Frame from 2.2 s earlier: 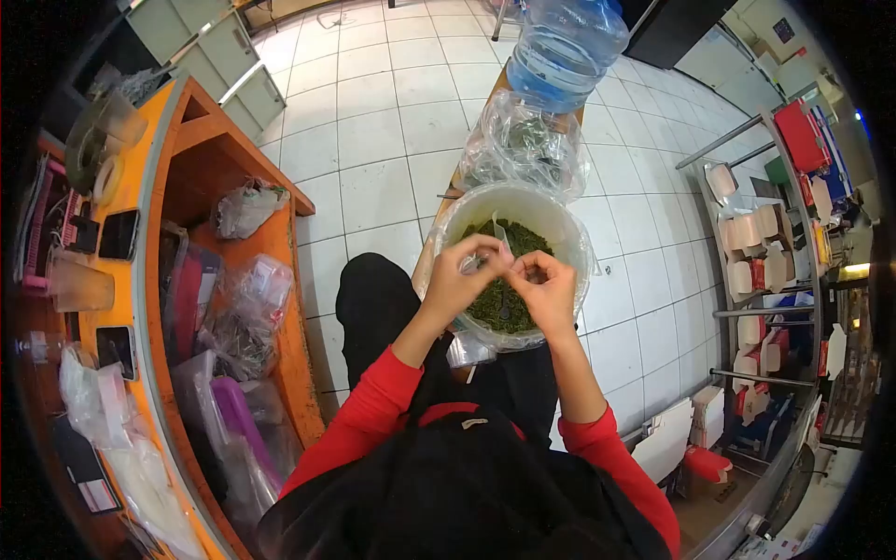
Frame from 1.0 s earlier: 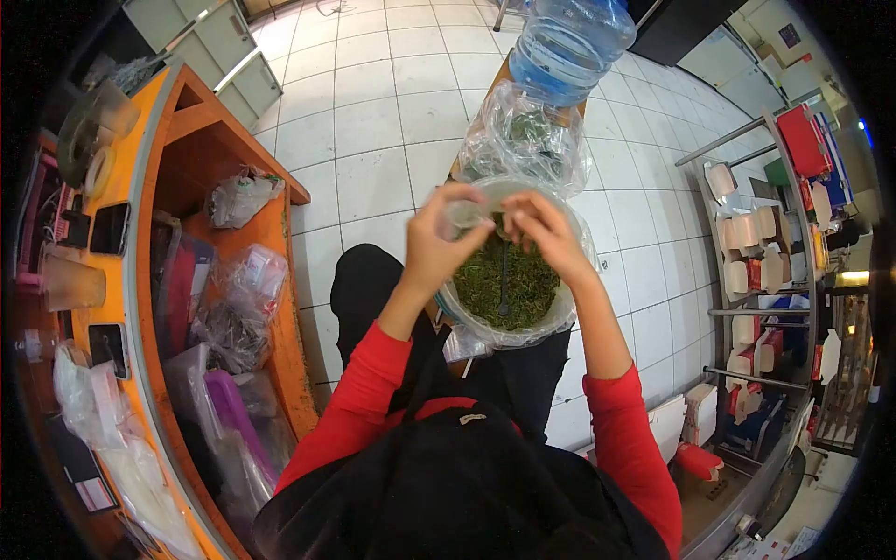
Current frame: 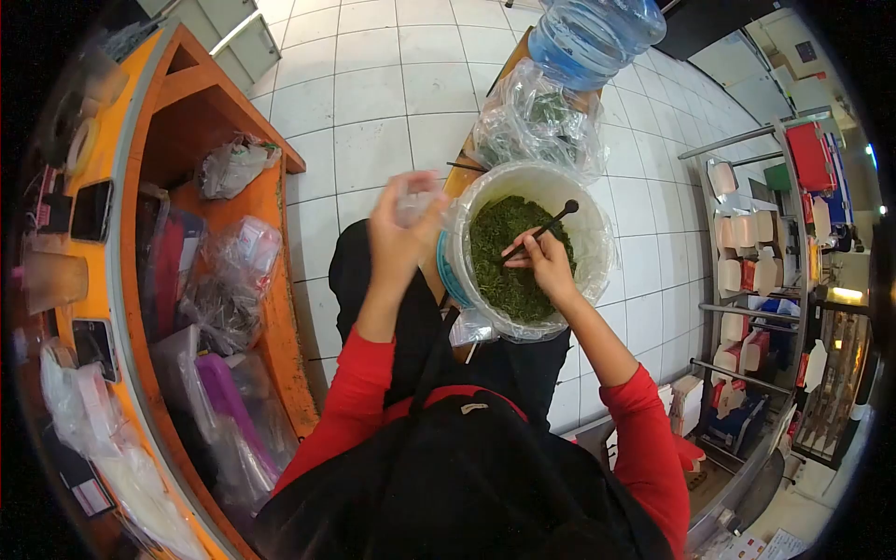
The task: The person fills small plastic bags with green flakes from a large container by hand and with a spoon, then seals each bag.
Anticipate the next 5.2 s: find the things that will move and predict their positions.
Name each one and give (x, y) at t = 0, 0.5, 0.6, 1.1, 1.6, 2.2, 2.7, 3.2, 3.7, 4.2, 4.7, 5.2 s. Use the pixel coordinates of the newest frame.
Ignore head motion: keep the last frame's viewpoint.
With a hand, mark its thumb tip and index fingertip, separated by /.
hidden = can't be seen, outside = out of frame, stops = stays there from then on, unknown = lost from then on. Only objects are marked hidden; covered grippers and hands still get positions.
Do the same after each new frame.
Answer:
black long-handled measuring spoon: (539, 231) (601, 248) (579, 280) (547, 288) (547, 288) (547, 288) (547, 288) (547, 288) (547, 288) (547, 288) (547, 288) (532, 253)
small clear zip bag: (420, 207) (532, 229) (530, 232) (533, 235) (549, 232) (545, 236) hidden hidden hidden hidden hidden hidden
small clear zip bag: hidden hidden hidden hidden hidden hidden (491, 247) (531, 237) (556, 237) (547, 246) (539, 246) (379, 193)
left hand: (443, 200)/(429, 177) (538, 246)/(528, 221) (543, 249)/(531, 222) (546, 256)/(530, 221) (544, 230)/(543, 223) (545, 230)/(540, 224) (500, 208)/(508, 173) (522, 225)/(515, 173) (545, 256)/(545, 248) (533, 268)/(516, 274) (541, 254)/(563, 227) (399, 184)/(378, 163)
right hand: (528, 234)/(518, 239) (590, 249)/(604, 234) (564, 272)/(567, 259) (560, 257)/(559, 238) (569, 234)/(575, 231) (549, 237)/(554, 234) (612, 166)/(642, 136) (542, 245)/(546, 241) (543, 260)/(551, 261) (545, 274)/(556, 283) (557, 234)/(558, 242) (539, 242)/(530, 239)

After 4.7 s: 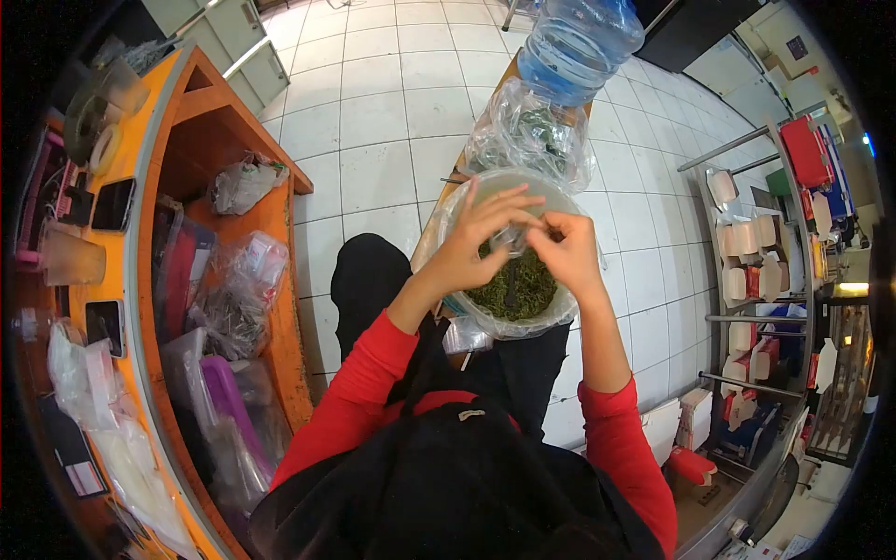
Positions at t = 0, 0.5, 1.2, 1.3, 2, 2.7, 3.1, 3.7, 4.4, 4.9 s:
black long-handled measuring spoon: (511, 284) (518, 259) (526, 240) (534, 239) (568, 250) (502, 247) stops
small clear zip bag: (511, 239) (367, 198) (419, 210) (448, 214) (515, 228) (535, 223) (535, 234) (551, 194) hidden hidden
left hand: (512, 246)/(528, 217) (384, 189)/(366, 172) (446, 209)/(431, 182) (470, 219)/(460, 188) (525, 244)/(513, 201) (532, 232)/(526, 200) (519, 224)/(519, 215) (505, 202)/(499, 175) (414, 212)/(455, 199) (527, 112)/(485, 85)
right hand: (529, 229)/(532, 237) (525, 247)/(517, 245) (511, 239)/(504, 252) (521, 235)/(512, 248) (563, 250)/(562, 228) (558, 225)/(561, 213) (551, 222)/(557, 226) (585, 183)/(568, 164) (616, 229)/(626, 211) (554, 155)/(602, 138)

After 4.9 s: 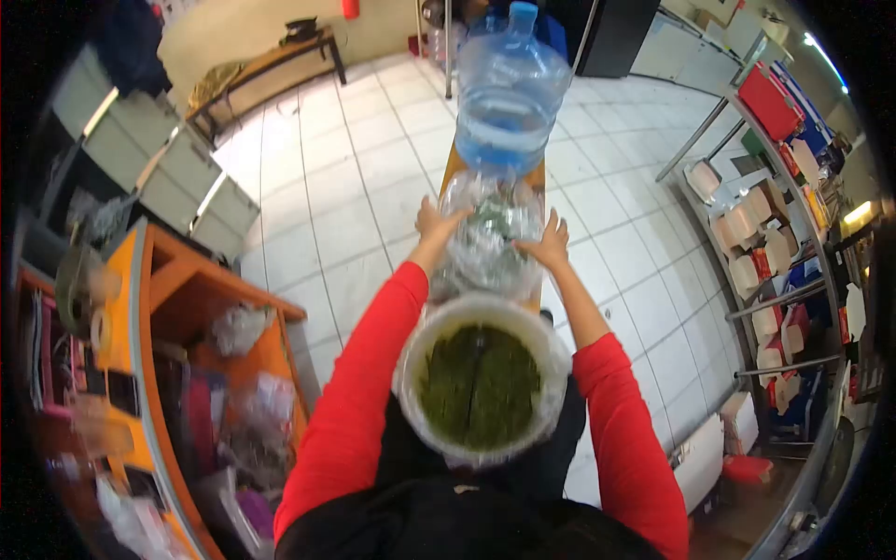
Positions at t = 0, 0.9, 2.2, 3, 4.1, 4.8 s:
large clear bag of filled packets: (489, 235) (498, 217) (492, 236) stops
left hand: (469, 211)/(423, 193) (422, 190)/(422, 182) (349, 336)/(336, 323) (461, 463)/(460, 429) (474, 457)/(472, 435) (477, 438)/(485, 432)
right hand: (511, 245)/(556, 207) (580, 209)/(576, 210) (589, 379)/(592, 371) (486, 441)/(486, 438) (505, 440)/(519, 427) (494, 448)/(500, 445)

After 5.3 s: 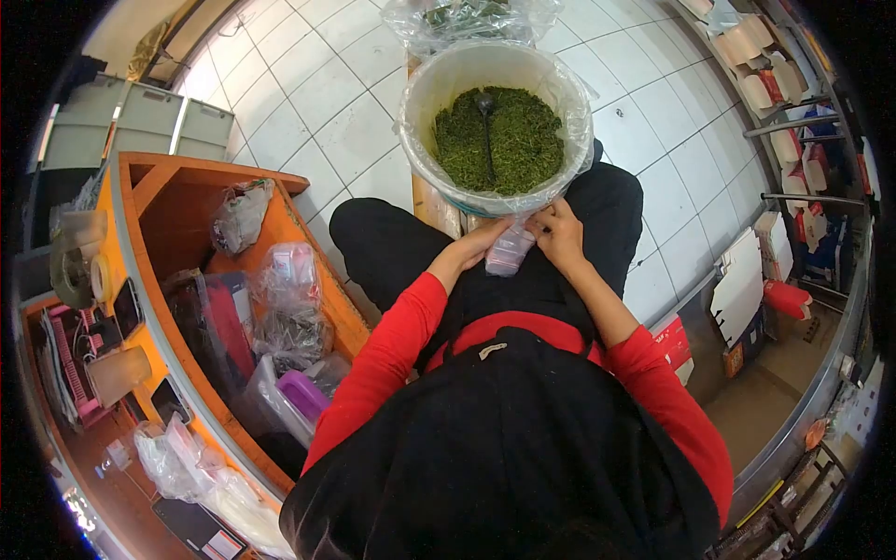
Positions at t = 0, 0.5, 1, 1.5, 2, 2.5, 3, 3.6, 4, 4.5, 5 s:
small clear zip bag: hidden hidden hidden hidden hidden hidden hidden (453, 131) (484, 126) (478, 88) (473, 122)
pinkish stack of empty zip bags: hidden hidden hidden (532, 226) (545, 238) (487, 216) (440, 177) (425, 135) (433, 125) (455, 133) (463, 152)
left hand: (515, 215)/(515, 215) (510, 218)/(513, 212) (506, 219)/(506, 211) (520, 254)/(514, 223) (568, 338)/(549, 252) (475, 220)/(442, 136) (458, 184)/(437, 132) (463, 120)/(446, 115) (475, 122)/(463, 122) (496, 121)/(487, 112) (462, 156)/(452, 152)
right hand: (532, 224)/(533, 216) (527, 227)/(531, 221) (537, 226)/(534, 215) (554, 201)/(556, 190) (567, 228)/(557, 220) (502, 230)/(499, 187) (476, 159)/(472, 132) (470, 139)/(476, 125) (510, 134)/(510, 131) (492, 134)/(503, 124) (506, 122)/(521, 127)

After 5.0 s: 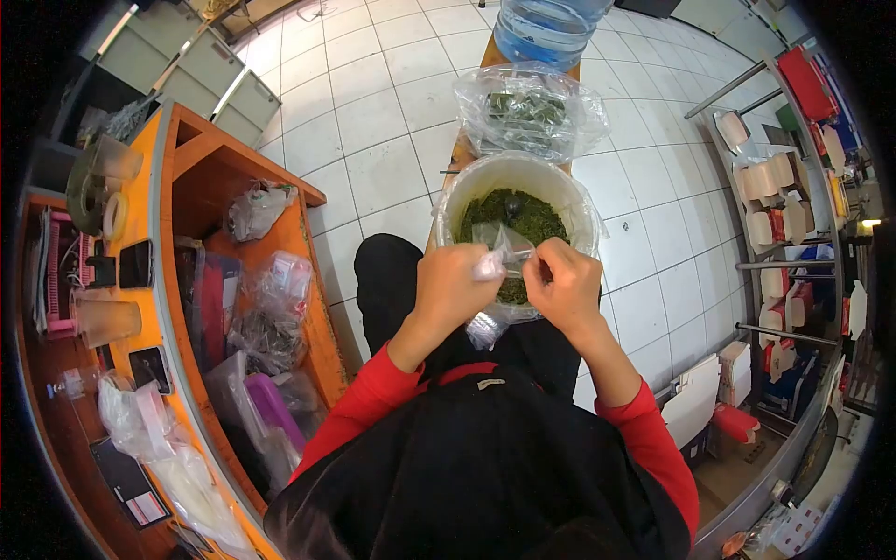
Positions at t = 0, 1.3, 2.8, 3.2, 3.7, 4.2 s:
black long-handled measuring spoon: (512, 214) (505, 209) (460, 203) (473, 206) (485, 223) (591, 186)
small clear zip bag: (504, 246) (397, 222) (462, 247) (439, 228) (411, 214) (496, 203)
pinkish stack of empty zip bags: (487, 266) (374, 227) (439, 252) (409, 233) (384, 220) (470, 209)
left hand: (486, 269)/(479, 263) (368, 206)/(386, 190) (478, 273)/(475, 242) (446, 243)/(438, 213) (419, 220)/(409, 198) (493, 212)/(485, 195)
right hand: (529, 256)/(540, 264) (489, 217)/(494, 215) (491, 256)/(474, 250) (473, 219)/(486, 212) (475, 238)/(477, 243) (576, 187)/(567, 193)

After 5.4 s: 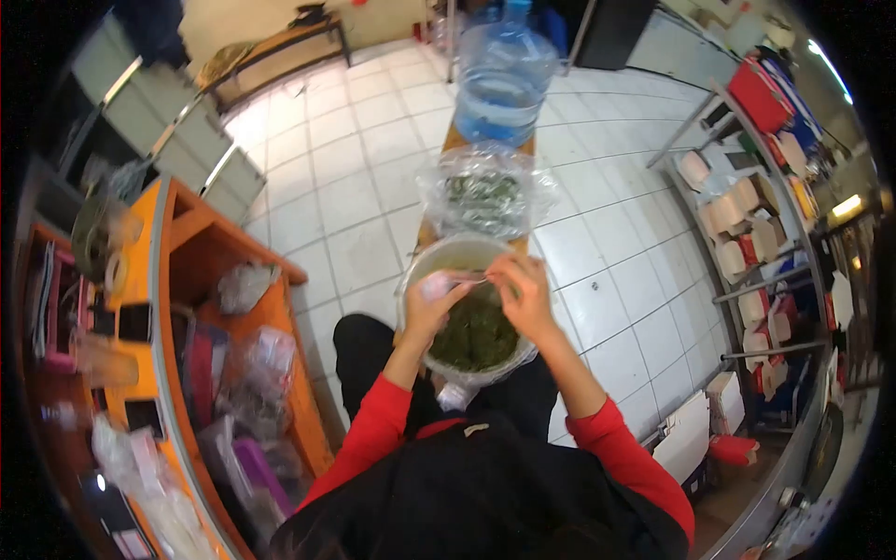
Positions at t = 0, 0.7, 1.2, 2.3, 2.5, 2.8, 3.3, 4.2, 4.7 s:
black long-handled measuring spoon: hidden hidden hidden hidden hidden hidden hidden (456, 294) (538, 250)
small clear zip bag: hidden hidden hidden (465, 283) (459, 291) (462, 298) (461, 293) (380, 287) (450, 296)
pinkish stack of empty zip bags: (435, 286) (425, 293) (428, 291) (438, 305) (436, 310) (436, 311) (439, 299) (361, 293) (432, 297)
left hand: (467, 287)/(462, 274) (458, 283)/(457, 282) (431, 287)/(436, 272) (466, 304)/(464, 304) (454, 311)/(456, 307) (449, 316)/(445, 310) (467, 304)/(464, 271) (382, 288)/(372, 266) (450, 301)/(446, 283)
right hand: (492, 281)/(491, 273) (472, 284)/(472, 282) (518, 208)/(526, 188) (466, 312)/(477, 307) (463, 318)/(468, 314) (474, 308)/(485, 310) (472, 281)/(473, 292) (442, 312)/(447, 320) (531, 249)/(519, 257)

